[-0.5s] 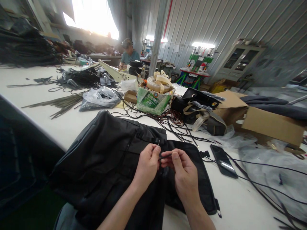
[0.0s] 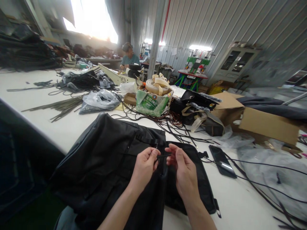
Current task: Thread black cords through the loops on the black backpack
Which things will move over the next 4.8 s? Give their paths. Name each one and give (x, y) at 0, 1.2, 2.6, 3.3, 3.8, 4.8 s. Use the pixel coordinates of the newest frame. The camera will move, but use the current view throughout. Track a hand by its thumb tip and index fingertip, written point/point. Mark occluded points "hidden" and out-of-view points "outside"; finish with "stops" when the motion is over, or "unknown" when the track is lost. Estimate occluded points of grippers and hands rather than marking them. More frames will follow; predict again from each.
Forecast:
black cord: (157, 152) (159, 151) (165, 146) (146, 151) (143, 152) (140, 152)
left hand: (159, 148)/(160, 156) (161, 156)/(163, 148) (162, 159)/(166, 158) (153, 156)/(151, 149) (150, 155)/(147, 149) (146, 154)/(143, 150)
right hand: (174, 150)/(167, 148) (204, 167)/(203, 160) (164, 146)/(161, 146) (149, 157)/(149, 148) (149, 160)/(146, 154) (150, 162)/(147, 161)

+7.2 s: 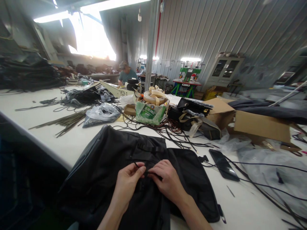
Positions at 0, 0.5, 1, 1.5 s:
left hand: (146, 166)/(144, 164) (141, 164)/(139, 159) (148, 170)/(145, 165) (146, 171)/(144, 166)

